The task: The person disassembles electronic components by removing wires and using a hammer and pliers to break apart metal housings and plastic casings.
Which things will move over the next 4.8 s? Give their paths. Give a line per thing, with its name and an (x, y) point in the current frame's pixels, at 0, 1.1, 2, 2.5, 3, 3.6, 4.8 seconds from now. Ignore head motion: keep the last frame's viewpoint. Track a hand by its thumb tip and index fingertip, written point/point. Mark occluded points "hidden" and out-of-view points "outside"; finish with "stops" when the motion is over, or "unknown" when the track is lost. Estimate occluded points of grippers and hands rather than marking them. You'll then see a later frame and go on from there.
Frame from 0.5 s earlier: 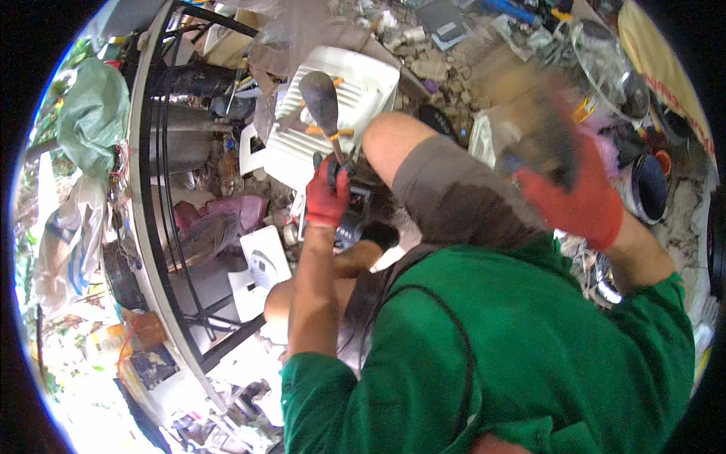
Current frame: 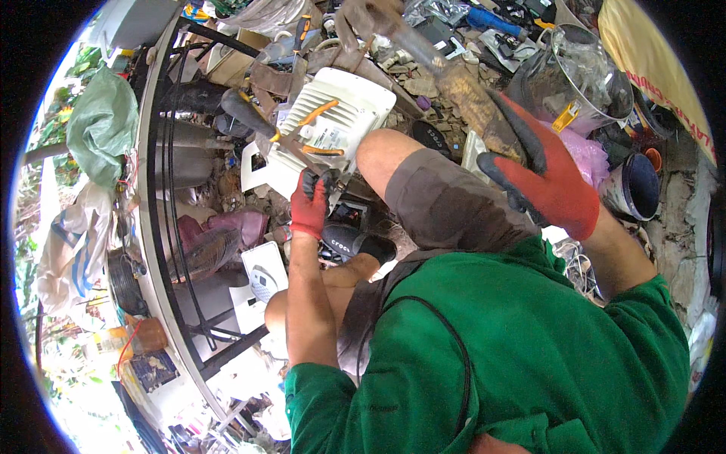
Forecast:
claw hammer with worn wooden handle: (454, 85) (416, 121) (414, 118) (420, 94) (461, 124) (455, 114) (475, 113)
screwdriver with black and yellow handle: (268, 131) (270, 142) (314, 153) (314, 145) (262, 141) (324, 144) (279, 139)
left hand: (321, 181)/(315, 170) (322, 184)/(319, 177) (333, 189)/(324, 174) (327, 190)/(319, 176) (315, 185)/(308, 174) (327, 189)/(324, 174) (314, 189)/(310, 177)
right hand: (497, 165)/(494, 97) (476, 191)/(461, 126) (489, 192)/(470, 124) (493, 182)/(479, 105) (502, 203)/(499, 139) (515, 198)/(516, 130) (506, 192)/(510, 138)

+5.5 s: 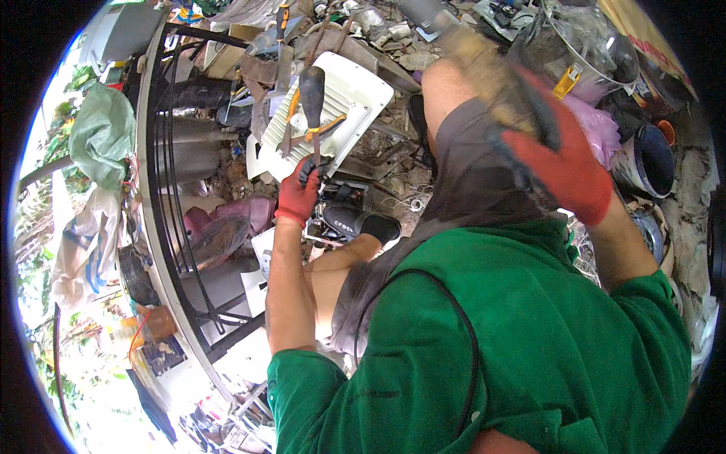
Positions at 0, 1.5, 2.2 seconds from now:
screwdriver with black and yellow handle: (313, 119) (218, 118) (267, 209)
white finned metal housing: (329, 116) (329, 116) (285, 140)
left hand: (318, 169)/(314, 155) (258, 166)/(264, 159) (302, 195)/(306, 176)
right hand: (504, 140)/(506, 77) (365, 60)/(369, 29) (322, 119)/(285, 108)

